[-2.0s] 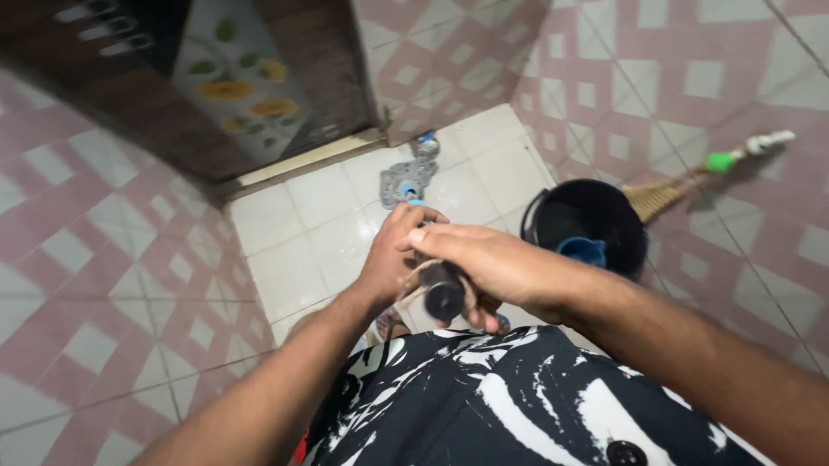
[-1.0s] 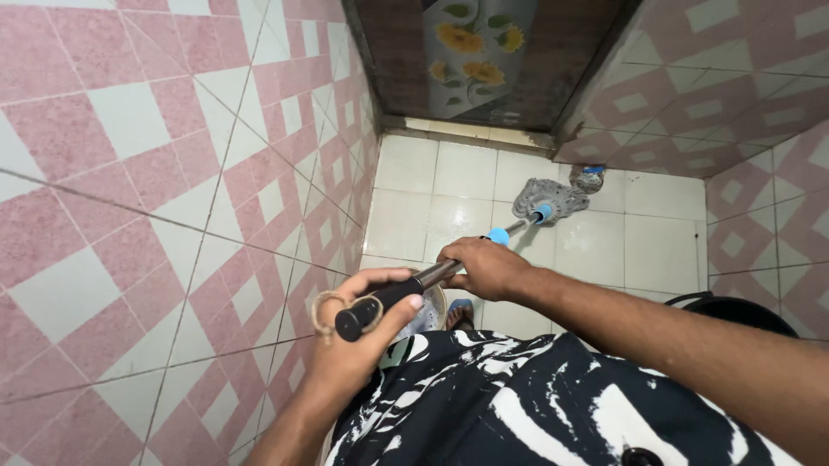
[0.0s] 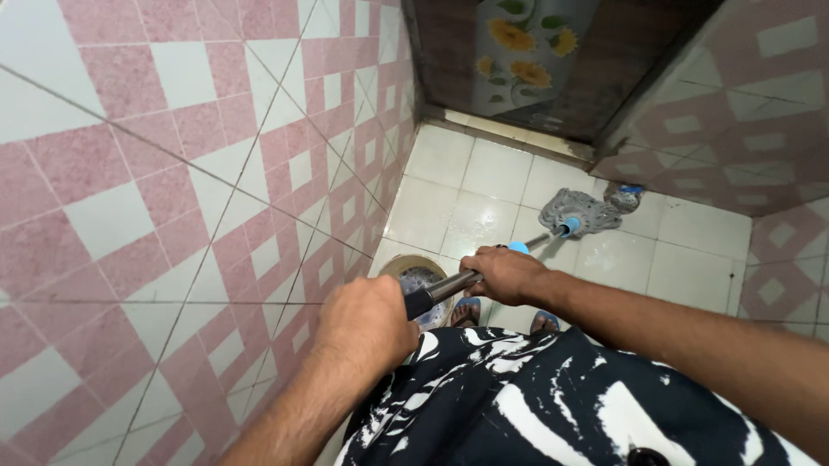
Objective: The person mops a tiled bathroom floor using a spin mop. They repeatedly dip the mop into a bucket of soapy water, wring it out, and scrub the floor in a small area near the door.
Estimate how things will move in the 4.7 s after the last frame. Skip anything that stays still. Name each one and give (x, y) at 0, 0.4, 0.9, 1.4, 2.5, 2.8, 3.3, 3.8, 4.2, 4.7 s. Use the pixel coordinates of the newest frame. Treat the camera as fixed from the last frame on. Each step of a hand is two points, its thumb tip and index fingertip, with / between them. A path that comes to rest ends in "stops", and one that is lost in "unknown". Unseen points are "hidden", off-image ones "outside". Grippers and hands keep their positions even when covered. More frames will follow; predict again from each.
spin mop with blue collar and grey head: (514, 250) (565, 228) (581, 229) (607, 259) (683, 260) (674, 263) (649, 271) (647, 262) (681, 238) (735, 232)
left hand: (408, 335)/(387, 320) (486, 306)/(480, 302) (489, 318)/(480, 310) (480, 312)/(475, 301) (609, 309)/(590, 298) (583, 318)/(572, 308) (544, 322)/(529, 310) (562, 313)/(529, 291) (598, 262)/(568, 246) (666, 257)/(642, 245)
right hand: (466, 297)/(472, 284) (528, 272)/(525, 258) (525, 277)/(530, 259) (526, 296)/(536, 280) (639, 282)/(653, 257) (621, 303)/(623, 264) (565, 308)/(571, 284) (565, 293)/(565, 273) (595, 264)/(595, 242) (648, 259)/(646, 239)

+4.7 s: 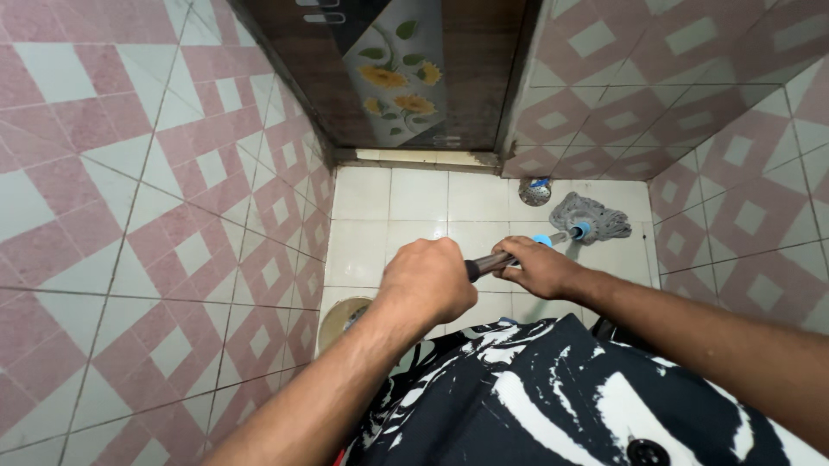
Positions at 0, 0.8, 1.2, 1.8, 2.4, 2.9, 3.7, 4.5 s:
spin mop with blue collar and grey head: (540, 242) (589, 236) (596, 232) (543, 237) (452, 257) (471, 237) (546, 207) (567, 206)
left hand: (461, 291)/(447, 281) (537, 314)/(505, 302) (527, 313)/(509, 300) (465, 306)/(448, 292) (350, 330)/(343, 323) (387, 308)/(365, 306) (462, 278)/(453, 277) (497, 284)/(488, 261)
right hand: (498, 275)/(496, 255) (555, 282)/(553, 249) (543, 288)/(536, 260) (487, 286)/(486, 268) (400, 309)/(401, 291) (420, 292)/(425, 280) (502, 263)/(498, 252) (522, 255)/(519, 240)

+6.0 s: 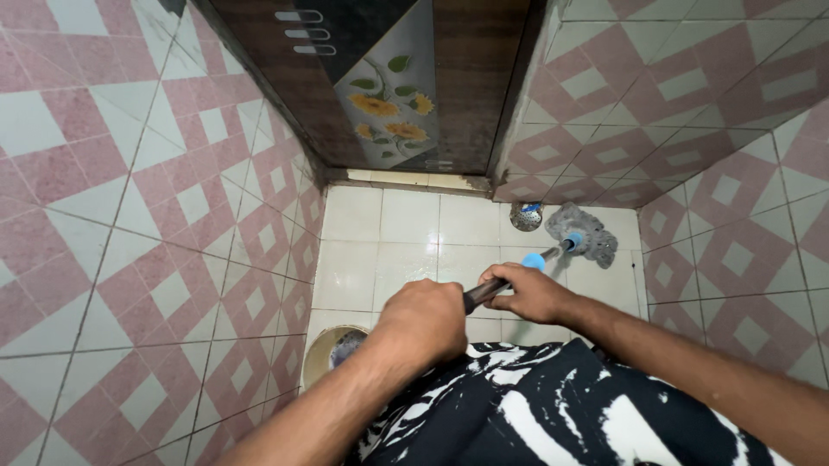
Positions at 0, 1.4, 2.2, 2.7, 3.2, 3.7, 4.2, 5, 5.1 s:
spin mop with blue collar and grey head: (532, 263) (521, 282) (477, 285) (493, 274) (554, 237) (770, 220) outside (627, 138) (606, 130)
left hand: (447, 333)/(448, 318) (434, 357)/(434, 334) (419, 344)/(402, 331) (444, 327)/(439, 315) (536, 236)/(509, 256) outside/(779, 204) outside (757, 36)/(724, 49) (721, 24)/(692, 36)
right hand: (488, 306)/(484, 286) (472, 324)/(476, 300) (438, 332)/(433, 308) (441, 327)/(436, 302) (501, 265)/(501, 256) (711, 210)/(706, 214) outside (642, 106)/(639, 103) (618, 93)/(606, 104)

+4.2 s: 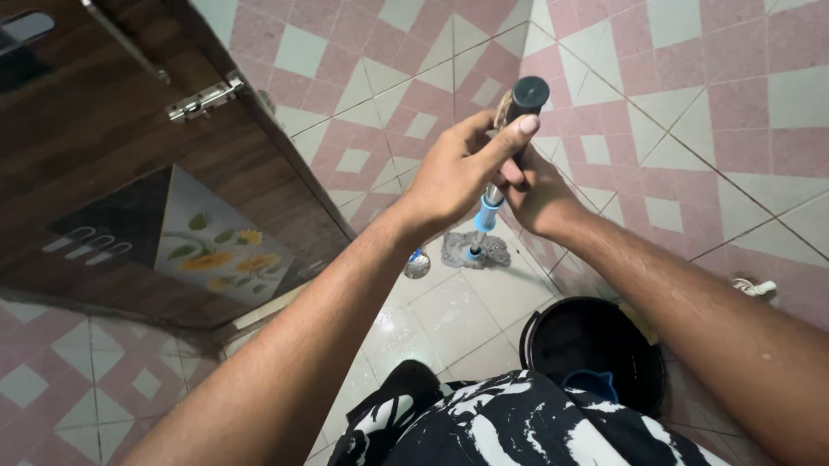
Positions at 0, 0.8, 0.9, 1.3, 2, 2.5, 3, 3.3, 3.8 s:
spin mop with blue collar and grey head: (488, 211) (340, 230) (323, 232) (306, 236) (354, 246) (480, 217) stops
left hand: (530, 122)/(527, 138) (364, 136)/(370, 141) (344, 135)/(350, 141) (311, 166)/(311, 162) (399, 203)/(392, 202) (563, 218)/(567, 224) outside outside outside
right hand: (507, 177)/(501, 148) (367, 189)/(371, 185) (344, 190)/(349, 197) (316, 188)/(325, 198) (382, 236)/(378, 239) (565, 239)/(551, 249) outside outside outside

